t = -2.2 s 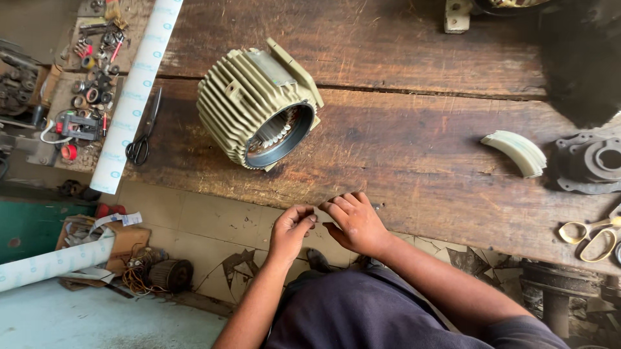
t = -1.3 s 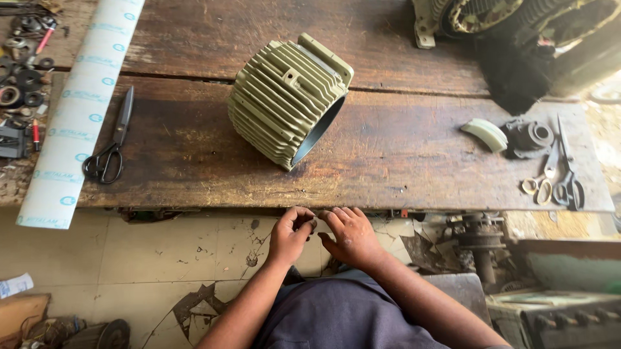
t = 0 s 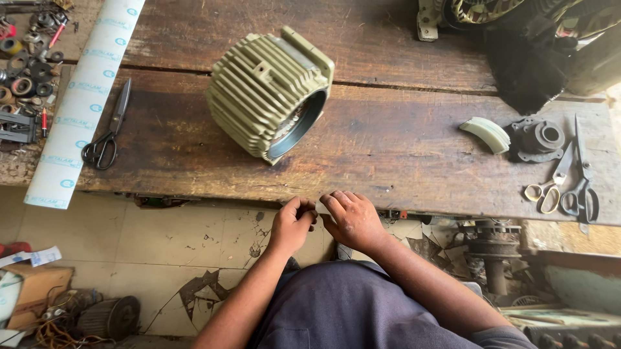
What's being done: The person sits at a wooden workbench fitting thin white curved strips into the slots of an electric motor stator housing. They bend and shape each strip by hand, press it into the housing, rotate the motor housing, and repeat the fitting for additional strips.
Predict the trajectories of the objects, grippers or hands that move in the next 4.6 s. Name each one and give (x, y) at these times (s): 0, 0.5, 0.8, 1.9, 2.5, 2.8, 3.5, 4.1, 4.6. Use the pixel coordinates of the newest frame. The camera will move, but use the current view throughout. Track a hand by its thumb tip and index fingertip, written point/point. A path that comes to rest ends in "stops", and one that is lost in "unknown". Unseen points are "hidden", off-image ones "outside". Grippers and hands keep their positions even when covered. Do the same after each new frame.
thin white curved strip: (321, 208) (335, 202) (338, 200) (342, 187) (340, 184) (337, 183) stops
left hand: (313, 212)/(315, 208) (321, 201)/(324, 198) (324, 198)/(327, 196) (328, 185)/(326, 180) (327, 184)/(326, 177) (325, 185)/(326, 178) (322, 184)/(323, 179) stops
right hand: (327, 220)/(323, 198) (343, 213)/(339, 192) (345, 211)/(342, 190) (344, 199)/(339, 176) (341, 195)/(338, 173) (339, 193)/(336, 171) (341, 188)/(337, 167) (336, 191)/(333, 167) (339, 193)/(334, 170)

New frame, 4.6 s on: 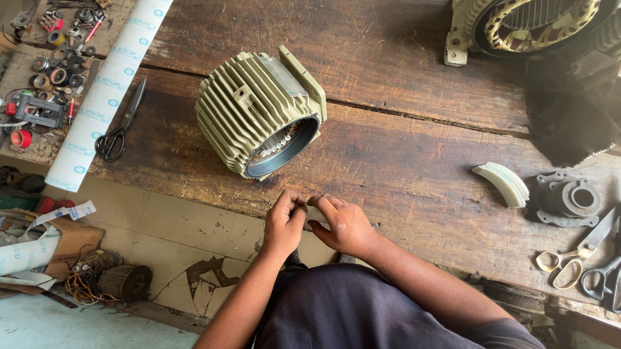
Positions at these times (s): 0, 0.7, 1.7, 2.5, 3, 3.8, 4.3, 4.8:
thin white curved strip: (313, 213) (315, 217) (317, 224) (319, 223) (301, 221) (259, 228) (254, 229) (243, 227)
left hand: (302, 207)/(303, 204) (303, 212)/(306, 206) (315, 224)/(319, 215) (311, 221)/(310, 218) (295, 216)/(296, 213) (259, 223)/(261, 218) (254, 224)/(255, 220) (244, 223)/(245, 219)
right hand: (315, 227)/(313, 202) (313, 226)/(312, 206) (323, 236)/(313, 212) (324, 236)/(315, 211) (302, 238)/(294, 208) (252, 243)/(252, 222) (247, 241)/(247, 217) (235, 240)/(234, 217)

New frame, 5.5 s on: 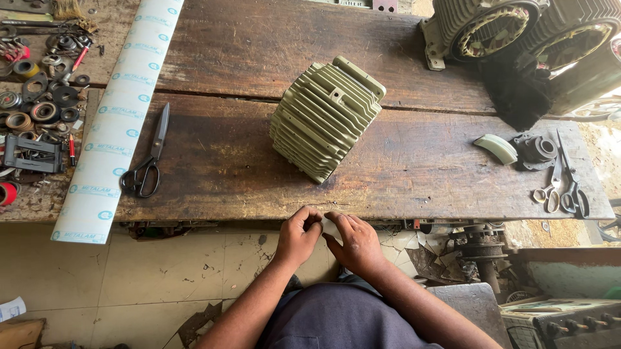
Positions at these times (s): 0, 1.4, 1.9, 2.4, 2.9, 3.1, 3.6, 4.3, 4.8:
thin white curved strip: (328, 226) (356, 222) (373, 204) (374, 198) (379, 194) (383, 193) (381, 194) (381, 197) (365, 197)
left hand: (319, 223)/(320, 220) (344, 218)/(345, 214) (360, 211)/(359, 205) (360, 201)/(358, 196) (365, 194)/(363, 190) (365, 194)/(366, 190) (362, 203)/(362, 193) (365, 203)/(364, 197) (350, 200)/(348, 195)
right hand: (327, 239)/(330, 215) (351, 232)/(352, 211) (382, 213)/(380, 193) (384, 207)/(382, 188) (387, 205)/(384, 184) (387, 203)/(384, 180) (390, 198)/(391, 183) (385, 201)/(386, 190) (371, 196)/(370, 188)

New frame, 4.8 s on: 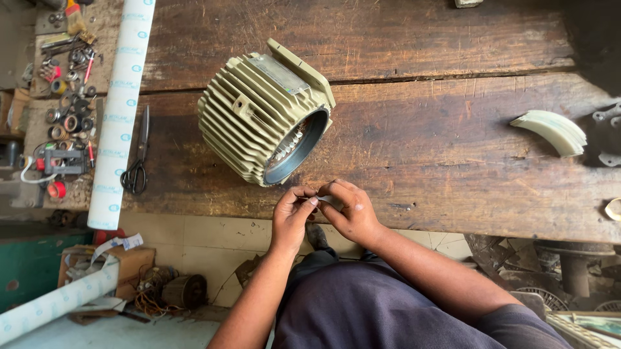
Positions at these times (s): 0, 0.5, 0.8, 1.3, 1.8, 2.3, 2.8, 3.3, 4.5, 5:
thin white curved strip: (325, 200) (281, 167) (273, 168) (272, 165) (270, 170) (268, 175) (302, 202) (315, 203) (317, 202) (308, 208)
left hand: (314, 200)/(314, 194) (291, 218)/(293, 212) (296, 232)/(296, 228) (296, 222)/(295, 221) (298, 218)/(298, 218) (295, 217)/(294, 219) (296, 211)/(299, 206) (303, 203)/(303, 199) (304, 210)/(303, 195) (296, 211)/(295, 202)
right hand: (322, 203)/(321, 194) (280, 168)/(285, 166) (271, 169)/(278, 165) (272, 166)/(278, 159) (271, 165)/(274, 152) (275, 178)/(272, 165) (311, 197)/(309, 187) (320, 216)/(316, 192) (318, 210)/(315, 196) (307, 217)/(306, 198)

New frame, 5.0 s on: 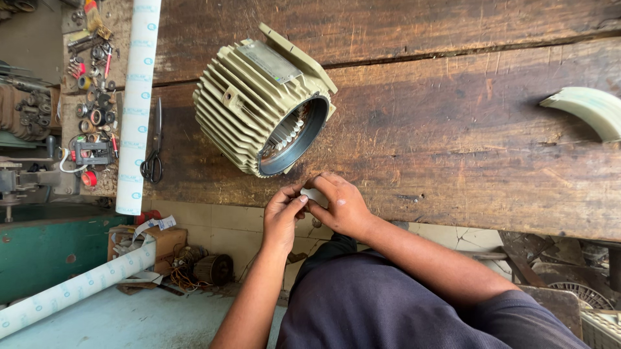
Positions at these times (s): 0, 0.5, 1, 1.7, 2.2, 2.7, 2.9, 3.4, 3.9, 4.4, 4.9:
thin white curved strip: (313, 196) (306, 178) (280, 153) hidden hidden (284, 157) (280, 153) stops
left hand: (303, 198)/(302, 189) (296, 199)/(295, 189) (310, 213)/(308, 199) stops
right hand: (310, 205)/(309, 187) (304, 182)/(307, 177) (282, 155)/(283, 148) (281, 150)/(284, 141) (282, 151)/(283, 139) (280, 163)/(287, 151) (282, 160)/(289, 157) (284, 162)/(289, 161) (285, 164)/(289, 161) (286, 166)/(291, 161) (285, 171)/(292, 159)

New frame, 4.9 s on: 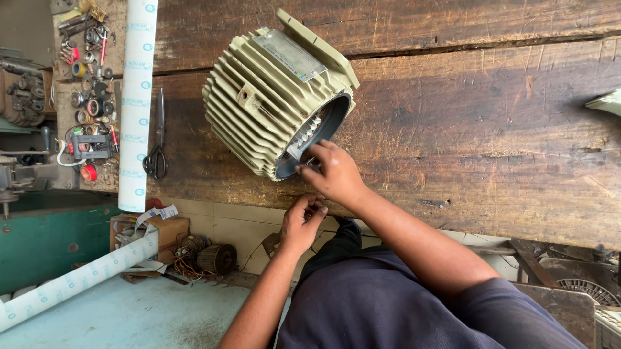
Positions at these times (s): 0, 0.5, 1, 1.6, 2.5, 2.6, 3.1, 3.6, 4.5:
left hand: (324, 210)/(321, 197) (325, 209)/(320, 203) (319, 209)/(314, 206) (318, 210)/(314, 204) (321, 208)/(316, 202) (322, 207)/(317, 201) (266, 174)/(267, 166) (257, 95)/(264, 87) (275, 141)/(293, 125)
right hand: (302, 170)/(308, 156) (302, 166)/(305, 161) (294, 161)/(298, 154) (291, 157)/(297, 156) (293, 161)/(300, 149) (293, 160)/(298, 146) (298, 212)/(294, 201) (188, 139)/(181, 124) (282, 114)/(284, 123)

